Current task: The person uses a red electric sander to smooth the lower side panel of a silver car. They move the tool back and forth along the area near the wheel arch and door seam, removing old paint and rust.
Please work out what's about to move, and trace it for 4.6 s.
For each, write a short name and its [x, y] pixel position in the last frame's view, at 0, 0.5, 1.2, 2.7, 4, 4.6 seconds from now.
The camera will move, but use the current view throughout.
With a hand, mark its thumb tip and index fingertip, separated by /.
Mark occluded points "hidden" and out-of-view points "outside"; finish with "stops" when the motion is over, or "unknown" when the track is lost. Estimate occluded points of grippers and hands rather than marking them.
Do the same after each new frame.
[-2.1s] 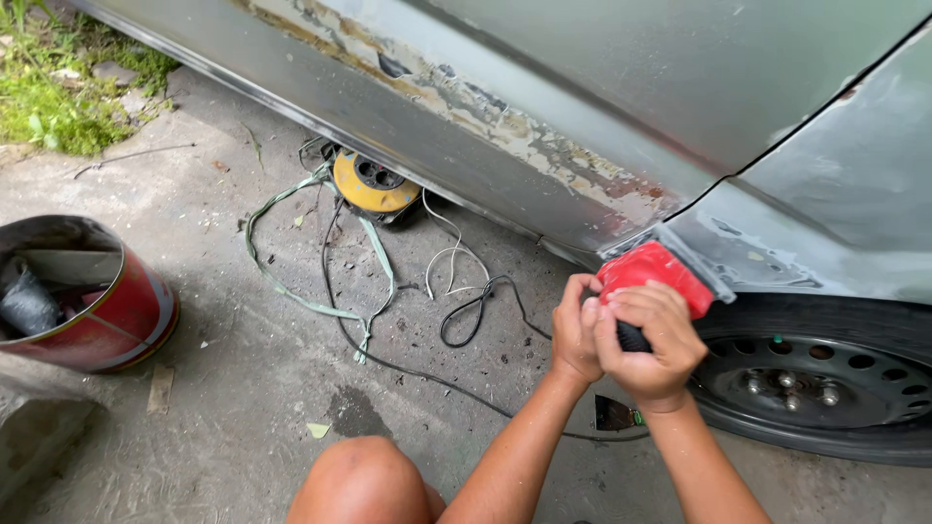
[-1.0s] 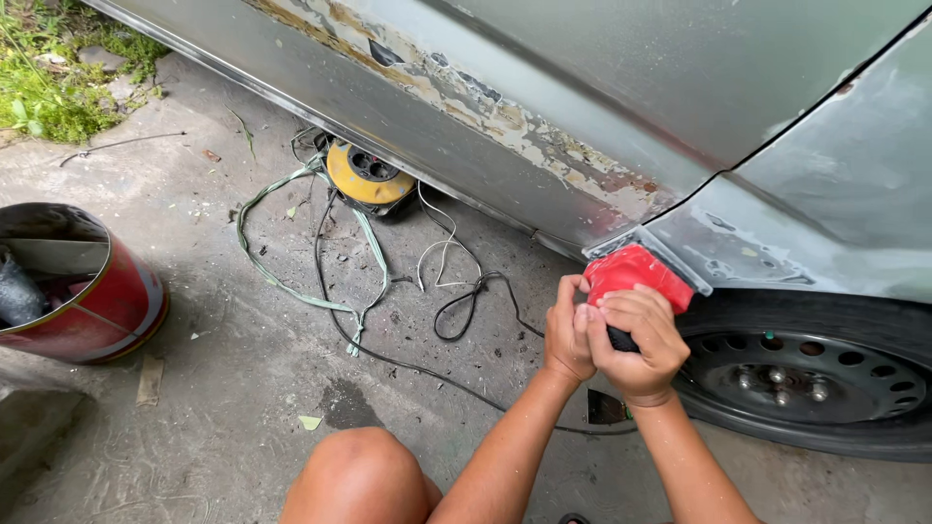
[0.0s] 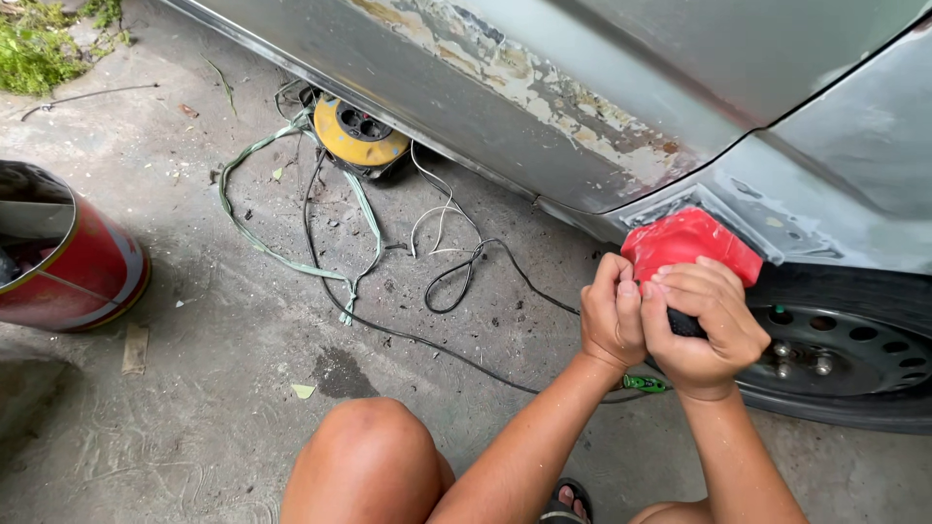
red electric sander: [692, 258] [678, 253] [645, 256] [722, 242] [696, 235] [684, 239]
left hand: [632, 289]/[631, 299] [619, 283]/[618, 291] [585, 281]/[595, 283] [655, 270]/[653, 281] [610, 261]/[627, 273] [606, 268]/[620, 280]
right hand: [656, 285]/[655, 305] [640, 277]/[643, 298] [599, 279]/[604, 303] [697, 257]/[698, 285] [649, 247]/[652, 279] [638, 254]/[642, 284]

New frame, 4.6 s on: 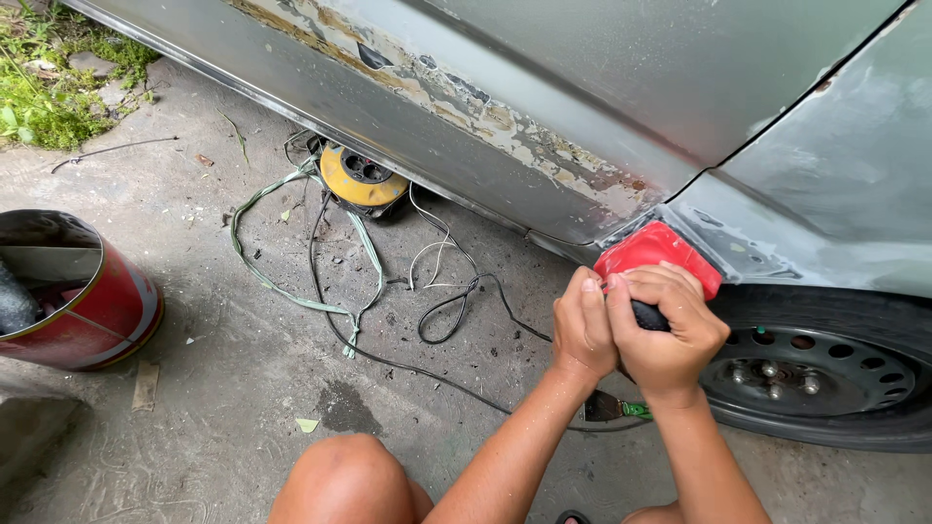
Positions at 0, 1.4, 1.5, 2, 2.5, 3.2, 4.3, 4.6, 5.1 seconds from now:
red electric sander: [658, 263] [681, 252] [671, 260] [712, 276] [728, 293] [635, 295] [678, 295] [618, 272] [717, 294]
left hand: [591, 292]/[606, 303] [616, 284]/[624, 295] [605, 294]/[618, 297] [664, 315]/[655, 309] [656, 326]/[651, 324] [639, 325]/[646, 322] [589, 322]/[601, 321] [589, 314]/[605, 313] [628, 325]/[633, 323]
right hand: [618, 277]/[622, 303] [649, 271]/[655, 296] [632, 282]/[641, 309] [694, 301]/[700, 325] [713, 319]/[717, 331] [603, 324]/[610, 330] [631, 328]/[637, 335] [586, 307]/[593, 315] [700, 328]/[704, 335]

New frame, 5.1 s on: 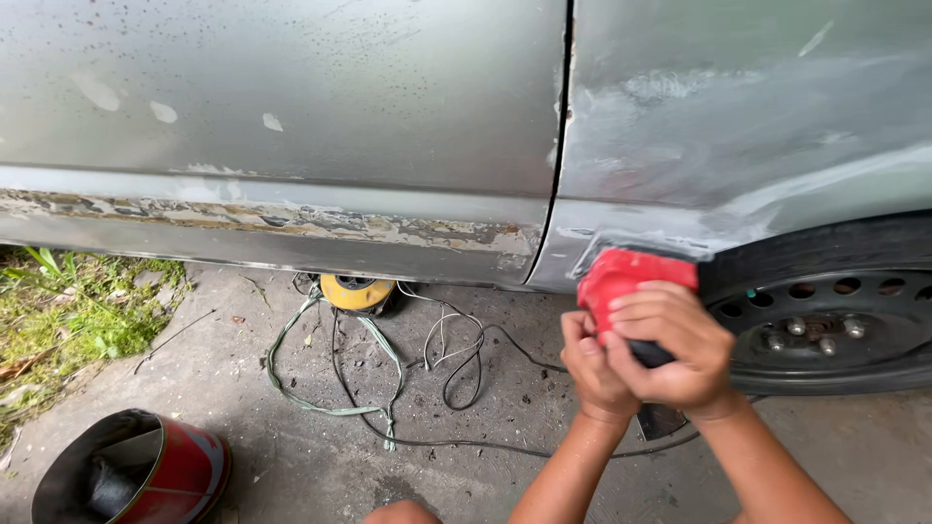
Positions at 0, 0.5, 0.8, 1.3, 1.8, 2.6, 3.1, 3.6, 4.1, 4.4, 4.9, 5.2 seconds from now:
red electric sander: [636, 294] [579, 290] [677, 288] [603, 285] [641, 284] [606, 277] [700, 273] [611, 257] [601, 260] stops
left hand: [581, 348]/[595, 342] [567, 344]/[571, 344] [611, 345]/[615, 343] [547, 335]/[552, 338] [569, 329]/[576, 322] [578, 332]/[569, 319] [676, 335]/[651, 306] [595, 315]/[582, 281] [598, 309]/[579, 272] [590, 308]/[569, 272] [600, 315]/[581, 276] [607, 307]/[590, 274]
right hand: [605, 340]/[612, 346] [545, 340]/[553, 345] [650, 331]/[658, 344] [581, 358]/[588, 344] [613, 343]/[621, 341] [606, 334]/[593, 331] [687, 305]/[675, 315] [594, 288]/[578, 303] [587, 269]/[591, 298] [576, 273]/[581, 301] [582, 273]/[586, 303] [601, 251]/[609, 290]

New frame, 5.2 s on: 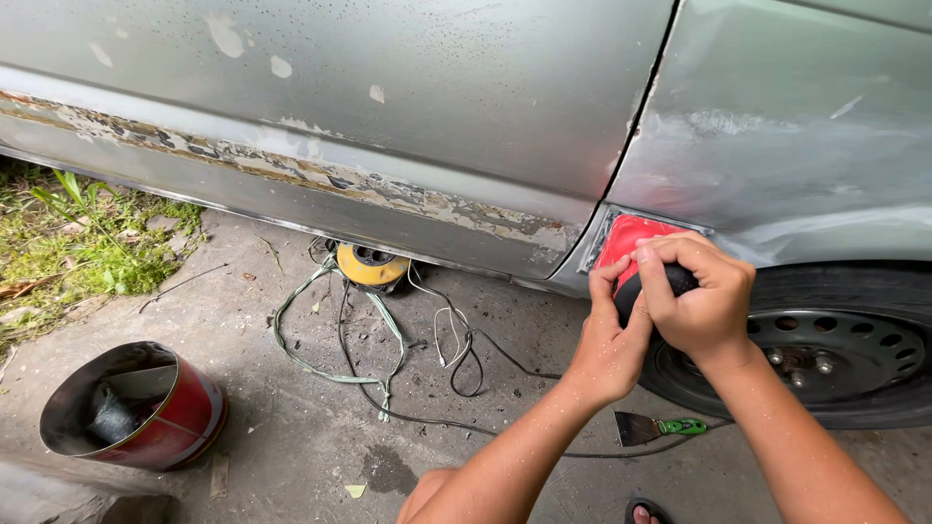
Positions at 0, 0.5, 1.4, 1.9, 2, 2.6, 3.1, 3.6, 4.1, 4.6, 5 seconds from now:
red electric sander: [645, 259] [656, 264] [626, 260] [645, 255] [645, 254] [635, 260] [626, 261] [620, 252] [615, 258] [610, 254] [615, 261]
left hand: [652, 294]/[632, 269] [670, 306]/[636, 265] [637, 316]/[612, 264] [646, 320]/[624, 260] [649, 317]/[624, 258] [648, 298]/[623, 260] [652, 289]/[626, 257] [646, 281]/[619, 251] stops
right hand: [651, 248]/[652, 282] [682, 259]/[658, 273] [654, 273]/[629, 280] [664, 275]/[640, 282] [669, 267]/[642, 279] [667, 244]/[643, 260] [677, 230]/[649, 250] [671, 218]/[643, 242] stops

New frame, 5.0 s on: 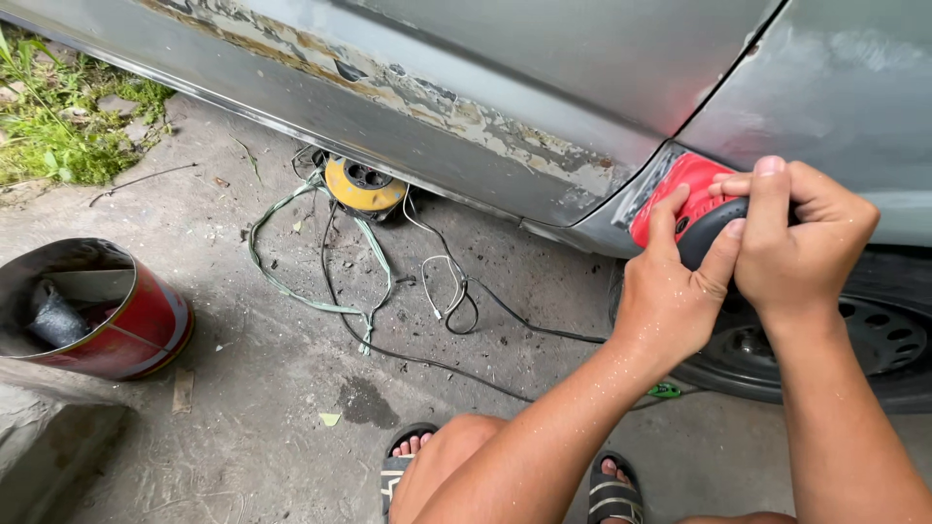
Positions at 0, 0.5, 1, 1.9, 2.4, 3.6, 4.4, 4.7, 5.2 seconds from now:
red electric sander: [687, 205] [701, 210] [697, 206] [691, 204] [722, 218] [768, 238] [771, 236] [831, 250] [783, 232]
left hand: [745, 235]/[691, 195] [750, 252]/[700, 205] [740, 243]/[688, 198] [739, 242]/[687, 198] [768, 256]/[716, 209] [818, 280]/[761, 233] [747, 281]/[698, 229] [790, 295]/[747, 245] [743, 280]/[697, 231]
right hand: [779, 166]/[727, 191] [787, 187]/[739, 202] [774, 176]/[722, 199] [773, 173]/[721, 198] [806, 190]/[753, 209] [857, 219]/[800, 231] [770, 267]/[763, 243] [848, 280]/[824, 259] [804, 257]/[774, 242]

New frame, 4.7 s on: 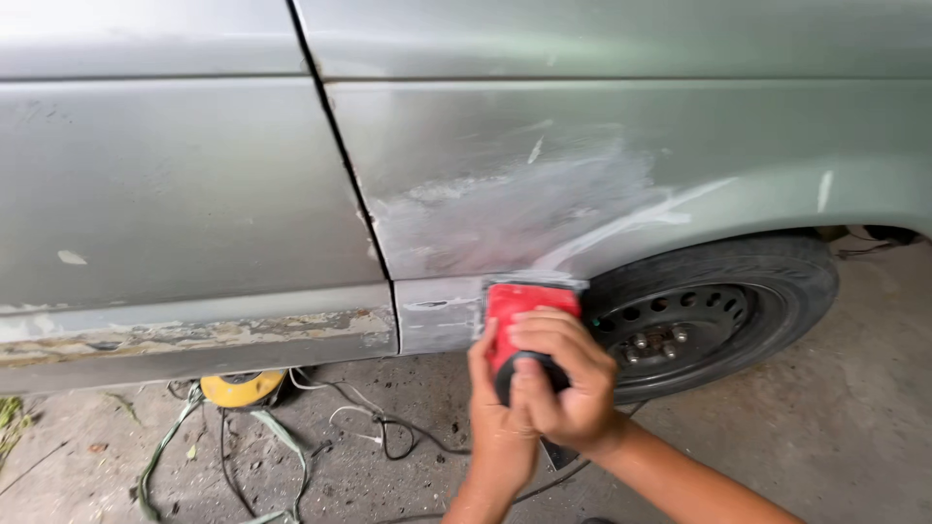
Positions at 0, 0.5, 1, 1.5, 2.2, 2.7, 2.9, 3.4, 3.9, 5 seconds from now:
red electric sander: [530, 329] [487, 332] [532, 311] [457, 302] [449, 302] [485, 219] [446, 283] [429, 298] [435, 293] [881, 139]
left hand: [526, 378]/[500, 333] [482, 386]/[459, 339] [546, 382]/[508, 311] [449, 392]/[418, 320] [484, 376]/[438, 302] [521, 319]/[463, 211] [483, 361]/[431, 278] [455, 380]/[421, 300] [453, 382]/[423, 304] outside
right hand: [524, 369]/[511, 351] [475, 372]/[465, 359] [551, 369]/[533, 349] [462, 388]/[441, 359] [493, 378]/[480, 339] [588, 260]/[569, 227] [486, 341]/[476, 313] [461, 370]/[454, 340] [450, 377]/[437, 348] outside/[904, 142]

